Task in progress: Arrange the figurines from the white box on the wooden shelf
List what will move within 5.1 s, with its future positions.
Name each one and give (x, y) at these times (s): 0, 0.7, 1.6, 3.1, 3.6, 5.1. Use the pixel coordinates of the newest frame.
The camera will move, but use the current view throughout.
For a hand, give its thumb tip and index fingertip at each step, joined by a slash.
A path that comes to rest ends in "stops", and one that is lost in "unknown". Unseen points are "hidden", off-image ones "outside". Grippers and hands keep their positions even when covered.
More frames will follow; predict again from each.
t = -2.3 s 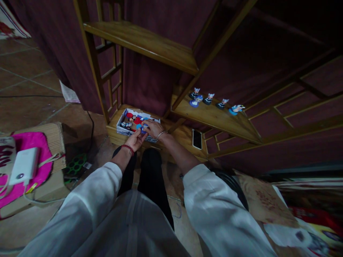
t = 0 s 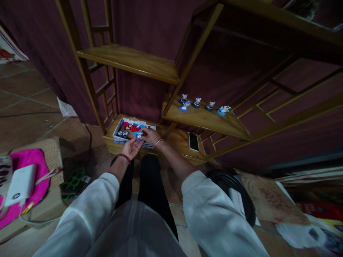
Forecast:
purple and white figurine: (139, 136) (143, 136) (155, 136) (182, 132) (195, 130) (210, 120)
left hand: (136, 138)/(137, 136) (139, 139)/(140, 136) (151, 139)/(151, 136) (182, 136)/(181, 132) (195, 134)/(195, 130) unknown
right hand: (141, 138)/(139, 132) (144, 138)/(142, 132) (156, 138)/(154, 133) (183, 136)/(180, 130) (196, 135)/(193, 128) (208, 125)/(208, 119)

